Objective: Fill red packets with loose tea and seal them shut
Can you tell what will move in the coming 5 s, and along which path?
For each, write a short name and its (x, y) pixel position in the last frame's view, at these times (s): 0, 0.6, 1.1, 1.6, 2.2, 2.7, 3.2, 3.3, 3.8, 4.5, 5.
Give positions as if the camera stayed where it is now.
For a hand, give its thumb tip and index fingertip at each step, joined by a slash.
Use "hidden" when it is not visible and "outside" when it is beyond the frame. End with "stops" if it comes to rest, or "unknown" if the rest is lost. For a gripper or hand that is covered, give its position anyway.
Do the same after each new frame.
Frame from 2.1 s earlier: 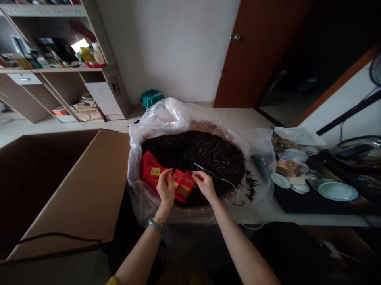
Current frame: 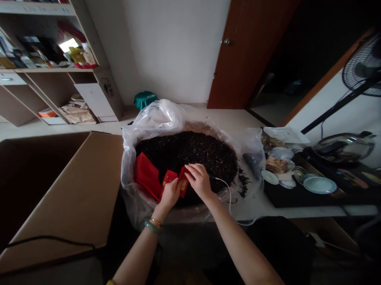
red packet with gold label: (183, 182) (184, 184) (186, 185) (187, 184) (183, 187) (187, 187) (186, 187) (186, 187) (181, 186) (174, 182) (174, 183)
left hand: (183, 181)/(183, 186) (182, 182)/(183, 188) (185, 185)/(184, 189) (185, 187)/(183, 191) (173, 180)/(175, 183) (184, 194)/(181, 178) (184, 194)/(187, 178) (184, 194)/(186, 179) (183, 191)/(179, 179) (176, 187)/(169, 177) (177, 187)/(169, 177)
right hand: (187, 172)/(183, 165) (185, 176)/(188, 179) (189, 178)/(191, 184) (186, 186)/(188, 187) (188, 185)/(184, 185) (193, 183)/(186, 184) (190, 179)/(179, 187) (189, 179)/(179, 189) (192, 192)/(192, 187) (194, 204)/(189, 182) (190, 208)/(188, 178)

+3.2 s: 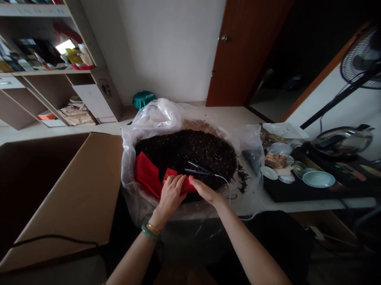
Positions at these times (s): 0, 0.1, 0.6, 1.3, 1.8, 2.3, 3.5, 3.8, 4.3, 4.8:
red packet with gold label: (185, 184) (185, 185) (181, 184) (174, 180) stops
left hand: (183, 191)/(187, 176) (184, 191)/(186, 177) (183, 189)/(179, 177) (176, 185)/(169, 175) stops
right hand: (189, 176)/(179, 185) (188, 176)/(179, 187) (192, 190)/(192, 184) (194, 201)/(188, 180) (190, 205)/(188, 176) (190, 196)/(182, 185) (181, 178)/(176, 171) (180, 178)/(173, 175) (195, 199)/(189, 185) (185, 171)/(184, 169)

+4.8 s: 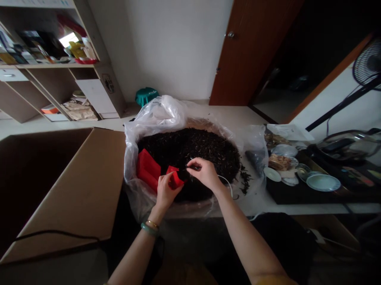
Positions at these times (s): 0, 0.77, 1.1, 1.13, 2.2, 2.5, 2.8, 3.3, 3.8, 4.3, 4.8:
red packet with gold label: (177, 180) (178, 178) (180, 177) (180, 177) (177, 178) (179, 177) (180, 178) (180, 178) (182, 179) (184, 176) (183, 184)
left hand: (180, 184)/(174, 173) (181, 185)/(174, 172) (178, 185)/(174, 173) (178, 185)/(175, 173) (180, 183)/(172, 173) (182, 187)/(174, 173) (181, 186)/(180, 181) (181, 186)/(179, 183) (182, 187)/(181, 183) (184, 185)/(183, 182) (180, 177)/(179, 172)
right hand: (188, 169)/(187, 167) (181, 176)/(181, 180) (179, 177)/(182, 181) (179, 177)/(182, 181) (182, 177)/(181, 180) (188, 169)/(182, 170) (186, 170)/(184, 171) (186, 174)/(186, 175) (189, 172)/(185, 169) (185, 175)/(186, 175) (182, 175)/(180, 174)

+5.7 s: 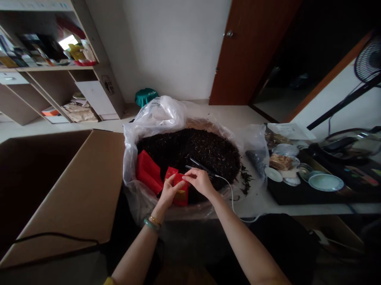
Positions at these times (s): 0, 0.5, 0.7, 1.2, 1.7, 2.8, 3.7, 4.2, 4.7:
black handheld heat sealer: (201, 168) (201, 168) (201, 168) (201, 168) (201, 168) (199, 164) (189, 179) (199, 167) (198, 167)
red packet with gold label: (181, 190) (183, 189) (183, 190) (183, 191) (182, 190) (181, 190) (180, 193) (187, 181) (187, 182)
left hand: (185, 181)/(182, 177) (190, 187)/(185, 178) (190, 190)/(187, 180) (191, 187)/(186, 179) (182, 179)/(183, 182) (190, 186)/(187, 181) (182, 179)/(182, 178) (196, 195)/(190, 191) (195, 193)/(190, 190)
right hand: (182, 176)/(183, 178) (182, 184)/(182, 183) (181, 186)/(184, 191) (183, 184)/(187, 189) (183, 176)/(184, 174) (202, 171)/(200, 162) (188, 183)/(183, 176) (195, 170)/(193, 163) (194, 172)/(192, 163)

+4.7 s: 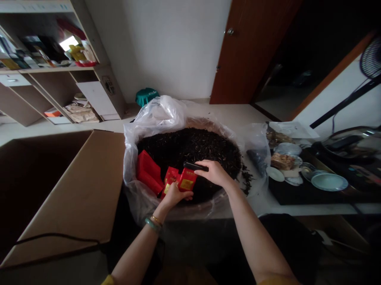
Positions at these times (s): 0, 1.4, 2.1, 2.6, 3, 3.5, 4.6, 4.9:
red packet with gold label: (187, 182) (181, 182) (180, 191) (175, 188) (174, 189) (169, 183) stops
red packet with gold label: (149, 170) (149, 170) (149, 170) (149, 170) (149, 173) (149, 170) (190, 186) (190, 184)
left hand: (195, 193)/(191, 190) (186, 181)/(183, 176) (176, 176)/(176, 171) (147, 180)/(151, 169) (153, 184)/(155, 178) (146, 173)/(147, 172) (187, 179)/(188, 174) (187, 178)/(189, 175)
right hand: (194, 172)/(192, 163) (199, 164)/(199, 159) (182, 181)/(181, 179) (179, 178)/(180, 171) (177, 182)/(179, 172) (168, 184)/(175, 166) (192, 174)/(190, 170) (192, 174)/(192, 179)

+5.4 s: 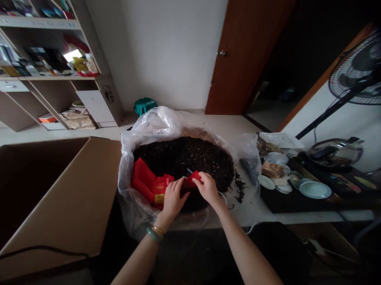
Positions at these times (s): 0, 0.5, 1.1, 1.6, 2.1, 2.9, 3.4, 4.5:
red packet with gold label: (190, 182) (188, 186) (187, 191) (187, 194) (176, 189) (174, 186) (176, 184) (172, 183)
left hand: (185, 190)/(184, 178) (182, 193)/(187, 179) (184, 197)/(188, 180) (184, 199)/(186, 185) (177, 191)/(173, 179) (175, 190)/(171, 178) (178, 188)/(175, 177) (175, 186)/(168, 176)
right hand: (192, 179)/(193, 182) (189, 185)/(185, 187) (189, 185)/(183, 189) (188, 186)/(183, 201) (189, 211)/(185, 187) (191, 190)/(186, 186) (184, 182)/(176, 174) (179, 207)/(175, 191)

